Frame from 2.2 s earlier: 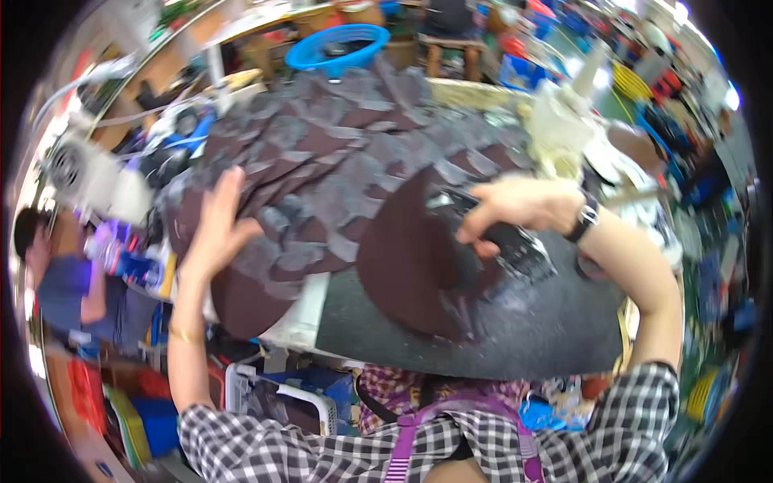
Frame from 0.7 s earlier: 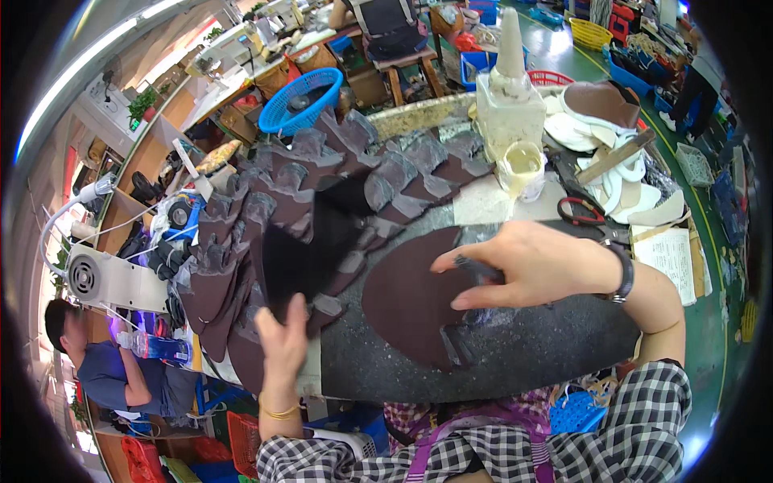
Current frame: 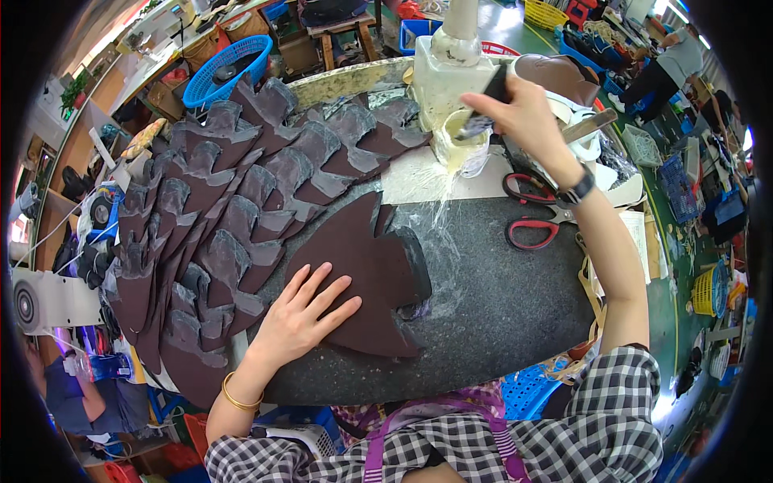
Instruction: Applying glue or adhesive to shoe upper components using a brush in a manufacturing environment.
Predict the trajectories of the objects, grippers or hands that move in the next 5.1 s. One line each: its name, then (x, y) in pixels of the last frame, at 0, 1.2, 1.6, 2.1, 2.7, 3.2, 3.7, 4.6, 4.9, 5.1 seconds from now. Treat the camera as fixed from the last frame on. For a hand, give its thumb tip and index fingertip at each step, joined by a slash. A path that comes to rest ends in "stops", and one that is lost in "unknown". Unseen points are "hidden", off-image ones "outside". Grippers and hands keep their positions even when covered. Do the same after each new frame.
black glue brush: (486, 104) (452, 229) (441, 188) (471, 188) (432, 200) (456, 316) (418, 317) (442, 224) (446, 230) (467, 310)
brown shoe upper piece: (360, 275) (357, 280) (352, 283) (329, 303) (351, 282) (352, 285) (352, 284) (352, 291) (351, 286) (332, 270)
left hand: (331, 318)/(354, 299) (336, 323)/(357, 307) (336, 330)/(357, 314) (307, 340)/(329, 322) (331, 346)/(365, 318) (348, 358)/(376, 316) (362, 353)/(368, 311) (353, 369)/(370, 321) (352, 344)/(371, 310) (324, 269)/(321, 266)
right hand: (467, 101)/(490, 105) (451, 218)/(447, 214) (442, 182)/(438, 180) (468, 165)/(459, 170) (427, 202)/(424, 199) (460, 322)/(460, 304) (417, 336)/(422, 313) (423, 244)/(430, 225) (444, 242)/(438, 230) (456, 314)/(441, 305)

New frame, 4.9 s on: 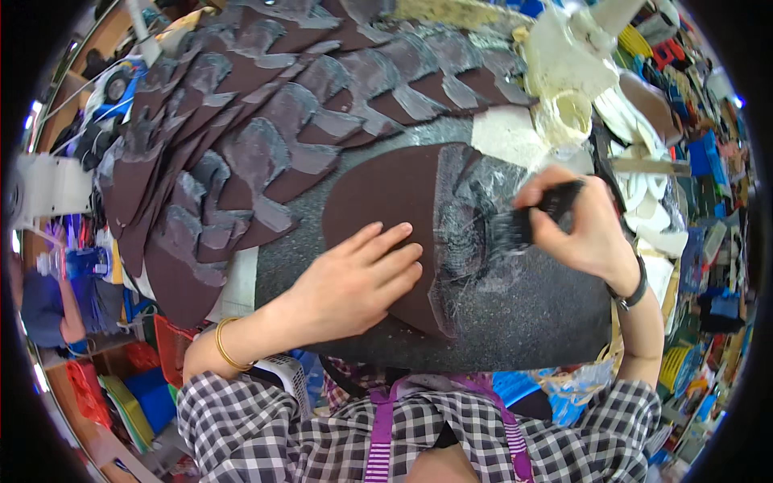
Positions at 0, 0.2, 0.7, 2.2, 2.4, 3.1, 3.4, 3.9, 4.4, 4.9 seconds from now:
black glue brush: (537, 215) (542, 310) (514, 280) (520, 234) (619, 182) (584, 157) (529, 200) (547, 287) (488, 329) (500, 174)
brown shoe upper piece: (401, 235) (392, 212) (120, 206) hidden hidden hidden hidden hidden hidden hidden
brown shoe upper piece: hidden hidden (419, 246) (389, 185) (334, 214) (406, 238) (403, 240) (405, 240) (410, 237) (401, 248)
left hand: (379, 301)/(418, 271) (386, 209)/(376, 203) (84, 240)/(81, 223) (350, 243)/(321, 144) (328, 284)/(345, 263) (388, 284)/(423, 269) (391, 294)/(424, 278) (376, 288)/(420, 274) (365, 304)/(418, 278) (372, 309)/(422, 285)
right hand: (532, 227)/(529, 211) (532, 311)/(514, 294) (504, 275)/(472, 248) (476, 199)/(458, 205) (620, 152)/(609, 144) (565, 161)/(575, 158) (539, 210)/(540, 191) (529, 302)/(551, 282) (479, 339)/(493, 314) (490, 182)/(501, 160)

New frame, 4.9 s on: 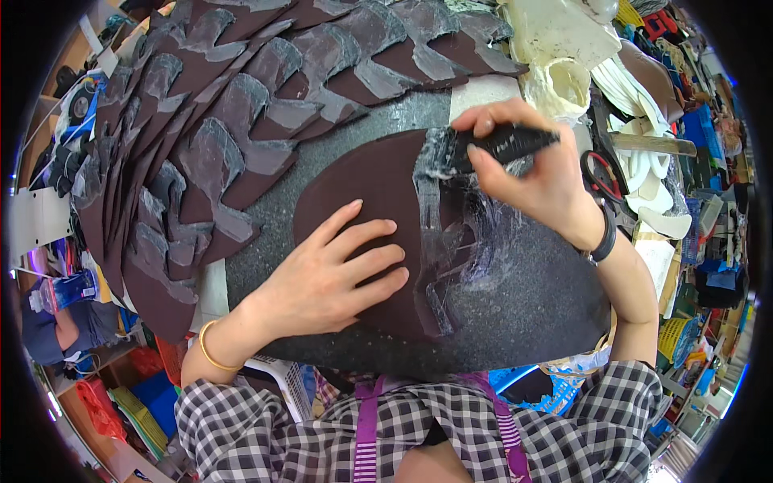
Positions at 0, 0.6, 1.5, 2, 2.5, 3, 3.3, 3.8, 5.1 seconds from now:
black glue brush: (486, 147) (523, 244) (492, 266) (566, 209) (583, 57) (531, 215) (549, 261) (533, 266) (484, 323)
brown shoe upper piece: (380, 232) (379, 227) (299, 102) (134, 61) (163, 47) stops
brown shoe upper piece: hidden hidden (399, 219) (399, 219) (395, 218) (385, 229) (387, 223) (386, 222) (394, 222)
left hand: (352, 303)/(403, 277) (347, 299)/(400, 274) (242, 146)/(245, 162) (127, 61)/(133, 32) (360, 320)/(400, 256) (364, 334)/(401, 273) (367, 331)/(401, 268) (371, 328)/(402, 266) (379, 319)/(410, 263)
right hand: (473, 158)/(486, 131) (510, 255)/(515, 227) (477, 269)/(452, 232) (551, 225)/(556, 198) (569, 53)/(588, 63) (531, 231)/(533, 205) (534, 279)/(549, 257) (516, 294)/(524, 266) (480, 331)/(477, 306)

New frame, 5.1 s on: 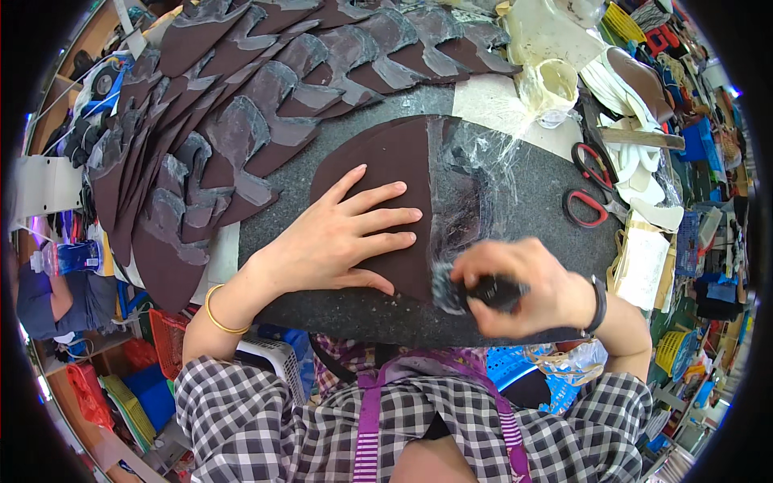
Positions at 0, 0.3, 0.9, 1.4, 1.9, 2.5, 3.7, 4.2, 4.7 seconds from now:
black glue brush: (481, 290) (485, 317) (587, 66) (506, 179) (511, 187) (459, 259) (480, 191) (563, 93) hidden
brown shoe upper piece: (396, 205) (405, 248) (173, 62) (177, 71) (177, 71) (177, 71) (177, 71) (177, 71) hidden
brown shoe upper piece: hidden (368, 182) (368, 182) (392, 187) (396, 187) (380, 203) (377, 199) (379, 203) (151, 89)
left hand: (380, 295)/(411, 240) (380, 227)/(396, 208) (180, 70)/(182, 29) (367, 305)/(404, 244) (382, 299)/(386, 257) (380, 289)/(381, 252) (365, 284)/(381, 251) (352, 216)/(392, 192) (131, 91)/(136, 66)
right hand: (477, 300)/(473, 271) (481, 330)/(448, 283) (570, 52)/(584, 63) (515, 167)/(514, 157) (504, 209)/(516, 184) (454, 282)/(462, 253) (481, 200)/(479, 172) (545, 96)/(561, 80) (615, 187)/(643, 149)

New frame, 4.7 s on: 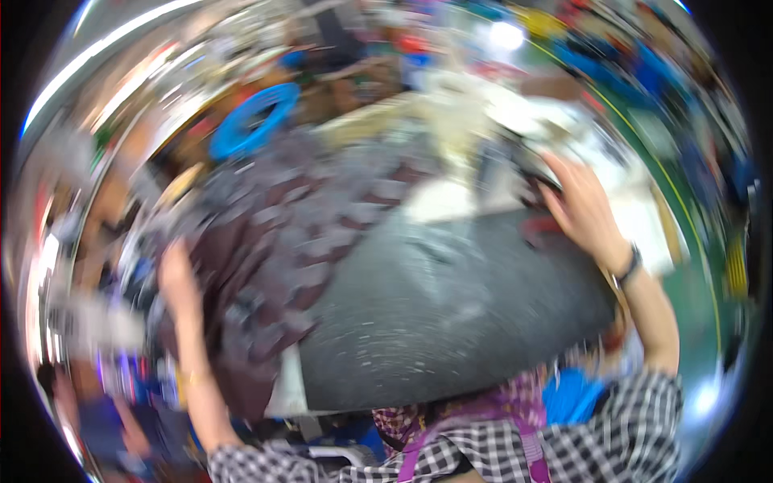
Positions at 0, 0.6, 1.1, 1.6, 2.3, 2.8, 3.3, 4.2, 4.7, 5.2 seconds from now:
stack of dark shoe upper pieces: hidden (626, 400) (626, 400) (624, 401) (614, 400) (616, 415) (611, 425) (611, 440) (673, 403) (648, 277)
left hand: (182, 261)/(180, 242) (523, 363)/(555, 372) (493, 344)/(518, 337) (459, 378)/(480, 367) (417, 378)/(434, 367) (396, 363)/(412, 354) (445, 351)/(457, 343) (511, 332)/(515, 318) (582, 370)/(601, 363) (598, 343)/(587, 299)
right hand: (555, 192)/(548, 148) (650, 407)/(643, 413) (574, 423)/(573, 424) (592, 384)/(594, 382) (598, 389)/(601, 381) (599, 401)/(599, 403) (578, 427)/(579, 428) (594, 433)/(595, 430) (657, 424)/(661, 415) (622, 334)/(621, 280)

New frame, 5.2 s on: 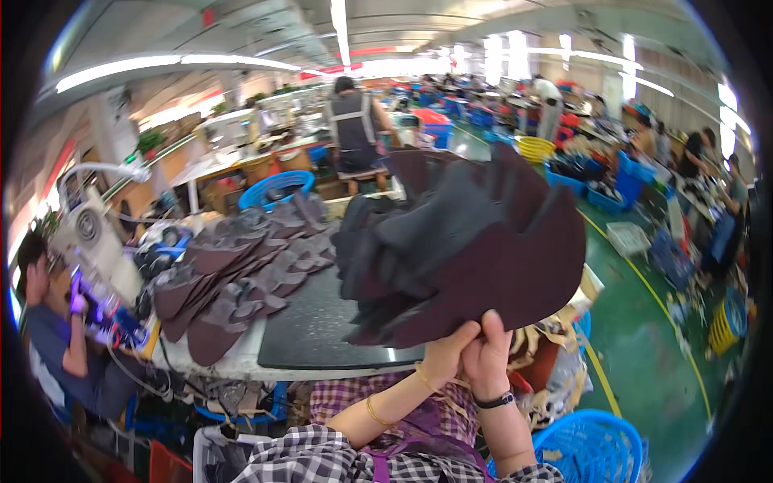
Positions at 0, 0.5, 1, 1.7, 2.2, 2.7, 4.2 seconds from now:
stack of dark shoe upper pieces: (465, 242) (369, 266) (381, 298) (345, 272) (323, 287) (307, 277) (301, 275)
left hand: (472, 324)/(467, 300) (337, 314)/(315, 261) (330, 319)/(290, 279) (306, 303)/(297, 278) (300, 299)/(294, 251) (292, 297)/(266, 246) (279, 298)/(261, 270)
right hand: (490, 315)/(494, 286) (399, 326)/(419, 280) (414, 326)/(430, 301) (396, 326)/(402, 290) (384, 277)/(389, 245) (341, 276)/(332, 253) (332, 294)/(328, 278)

